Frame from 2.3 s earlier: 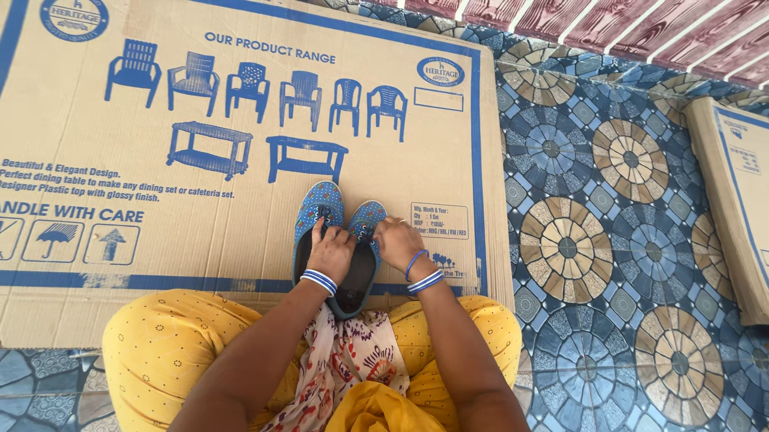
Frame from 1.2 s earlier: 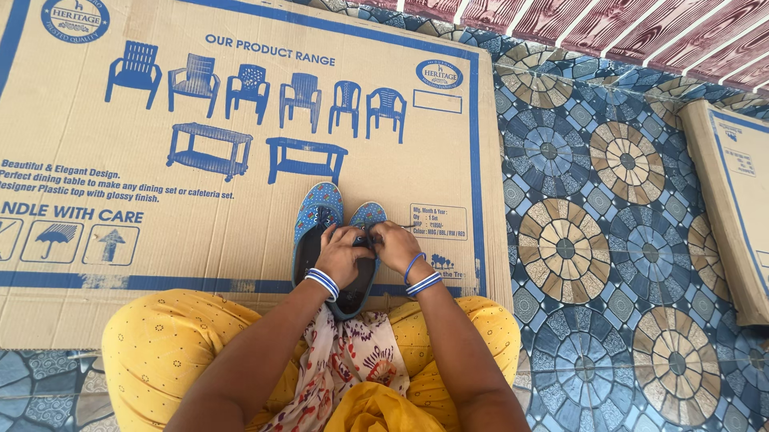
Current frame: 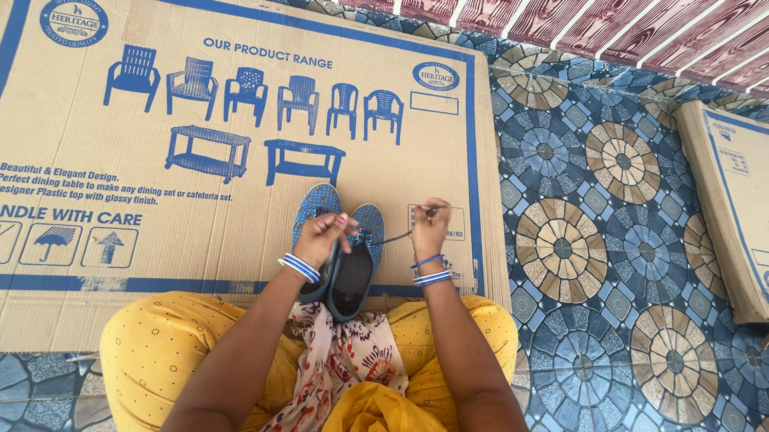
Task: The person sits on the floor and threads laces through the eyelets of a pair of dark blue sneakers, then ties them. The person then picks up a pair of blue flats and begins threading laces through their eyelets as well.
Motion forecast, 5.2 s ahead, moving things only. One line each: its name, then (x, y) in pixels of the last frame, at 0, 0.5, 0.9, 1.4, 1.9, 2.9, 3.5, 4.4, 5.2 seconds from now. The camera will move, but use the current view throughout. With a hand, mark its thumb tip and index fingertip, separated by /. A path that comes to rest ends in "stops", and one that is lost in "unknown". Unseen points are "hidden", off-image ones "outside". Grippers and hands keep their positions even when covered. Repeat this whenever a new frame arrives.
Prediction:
blue patterned flat shoe with dark lace: (356, 262) (355, 263) (355, 261) (362, 259) (360, 260) (365, 258) (364, 253) (364, 252) (364, 246)
left hand: (346, 221)/(355, 226) (353, 250)/(361, 237) (357, 246)/(359, 243) (359, 239)/(356, 234) (359, 243)/(362, 238) (358, 240)/(356, 235) (350, 239)/(352, 231) stops
right hand: (417, 208)/(426, 201) (370, 241)/(369, 235) (371, 241)/(368, 231) (383, 236)/(383, 233) (383, 235)/(381, 228) (384, 238)/(383, 230) (387, 230)/(385, 222) (382, 230)/(380, 231) (382, 228)/(379, 224)

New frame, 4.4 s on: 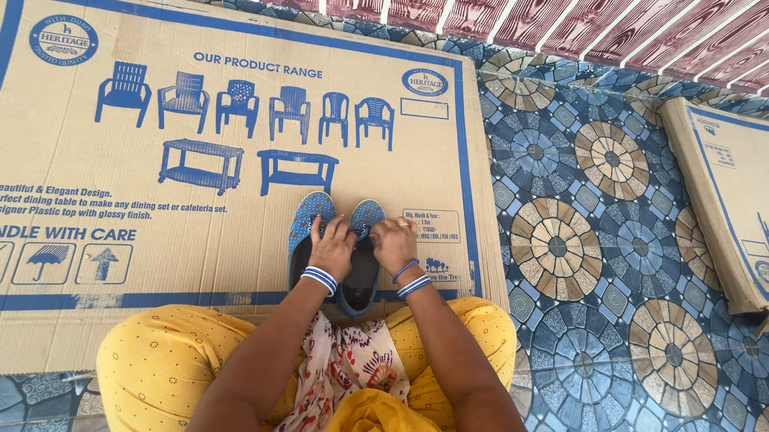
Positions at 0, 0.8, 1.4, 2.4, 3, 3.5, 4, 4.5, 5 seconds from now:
blue patterned flat shoe with dark lace: (308, 239) (308, 239) (308, 239) (308, 239) (308, 239) (308, 239) (308, 239) (312, 249) (317, 256)
left hand: (350, 246)/(349, 237) (350, 247)/(347, 236) (347, 245)/(345, 238) (354, 245)/(353, 241) (346, 234)/(345, 230) (352, 254)/(348, 253) (335, 245)/(335, 245) (304, 235)/(302, 223) (323, 242)/(318, 235)
right hand: (378, 235)/(376, 236) (377, 233)/(374, 229) (366, 255)/(366, 254) (364, 258)/(364, 232) (370, 258)/(365, 234) (372, 257)/(366, 233) (375, 255)/(366, 233) (373, 247)/(367, 232) (363, 245)/(359, 235)

